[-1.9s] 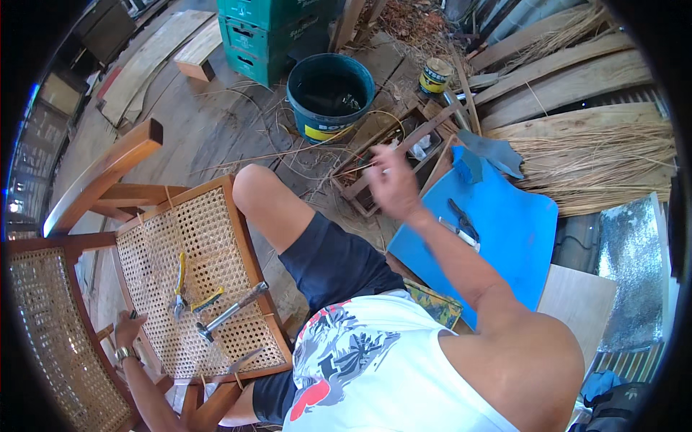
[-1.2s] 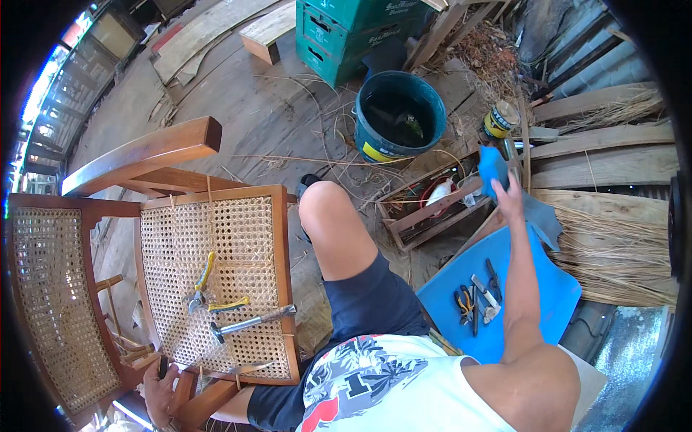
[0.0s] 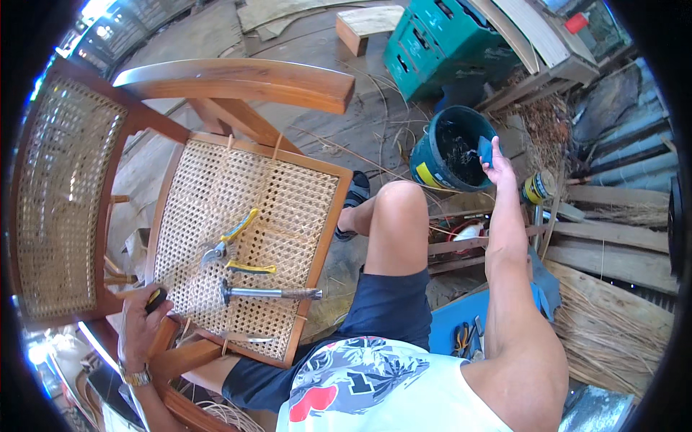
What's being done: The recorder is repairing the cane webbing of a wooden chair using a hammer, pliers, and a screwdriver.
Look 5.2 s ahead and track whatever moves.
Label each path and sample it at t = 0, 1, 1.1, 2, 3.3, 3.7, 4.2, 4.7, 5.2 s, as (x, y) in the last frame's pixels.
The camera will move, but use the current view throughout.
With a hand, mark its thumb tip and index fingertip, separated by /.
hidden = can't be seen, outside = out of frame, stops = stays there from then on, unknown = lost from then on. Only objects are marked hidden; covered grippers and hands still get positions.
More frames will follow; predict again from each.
blue sponge cloth: (486, 150) (424, 114) (397, 126) (164, 159) (143, 244) (142, 235) (333, 197) (318, 223) (328, 210)
black and yellow screwdriver: (156, 299) (101, 241) (104, 242) (120, 228) (109, 227) (106, 238) (103, 253) (108, 255) (113, 258)
left hand: (167, 305)/(159, 294) (114, 245)/(111, 242) (114, 243)/(111, 241) (129, 242)/(122, 220) (118, 238)/(113, 230) (111, 242)/(108, 243) (114, 250)/(113, 260) (126, 255)/(123, 263) (125, 260)/(122, 267)
right hand: (492, 138)/(485, 149) (445, 122)/(449, 81) (421, 128)/(422, 82) (183, 170)/(172, 152) (157, 253)/(143, 233) (148, 240)/(133, 218) (339, 204)/(344, 157) (327, 235)/(313, 204) (335, 227)/(337, 184)

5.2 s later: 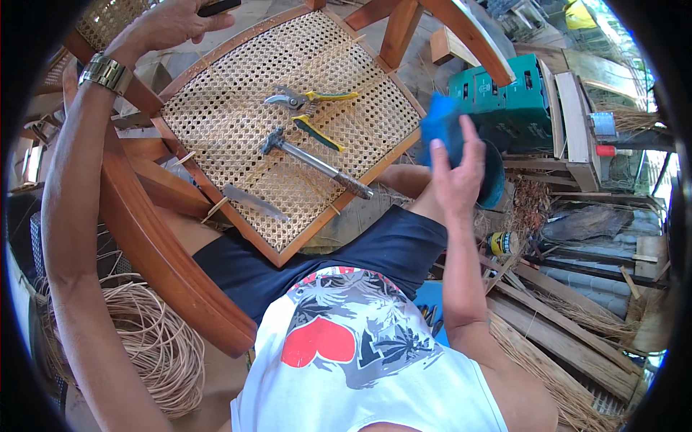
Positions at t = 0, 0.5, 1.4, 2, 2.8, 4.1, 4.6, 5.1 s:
blue sponge cloth: (442, 130) (398, 62) (347, 36) (487, 186) hidden hidden hidden hidden
black and yellow screwdriver: (217, 8) (225, 16) (192, 30) (195, 31) (315, 35) (371, 137) (362, 139) (363, 137)
left hand: (234, 18)/(205, 26) (236, 22)/(214, 23) (209, 25)/(189, 28) (222, 29)/(200, 36) outside (185, 69)/(195, 56) (159, 130)/(169, 113) (181, 182)/(173, 169)
right hand: (439, 144)/(463, 119) (395, 72)/(418, 46) (358, 48)/(367, 15) (516, 195)/(503, 201) (296, 40)/(298, 27) (374, 144)/(375, 125) (370, 145)/(373, 125) (377, 145)/(385, 124)

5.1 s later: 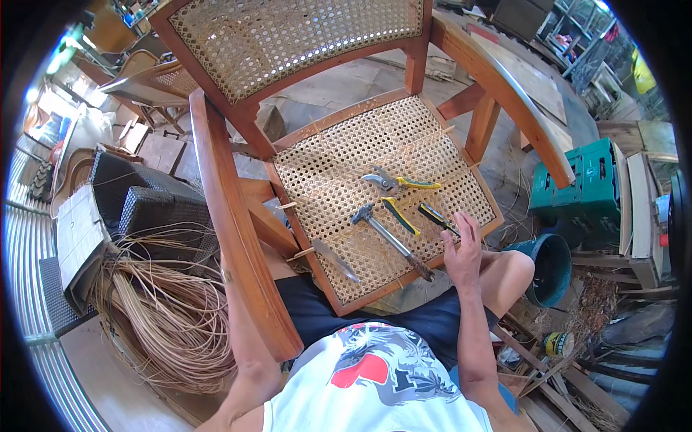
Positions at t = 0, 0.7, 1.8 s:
left hand: (275, 224)/(271, 210) (271, 252)/(263, 241) (378, 246)/(367, 228)
right hand: (445, 233)/(455, 215) (387, 140)/(391, 117) (429, 203)/(438, 195)

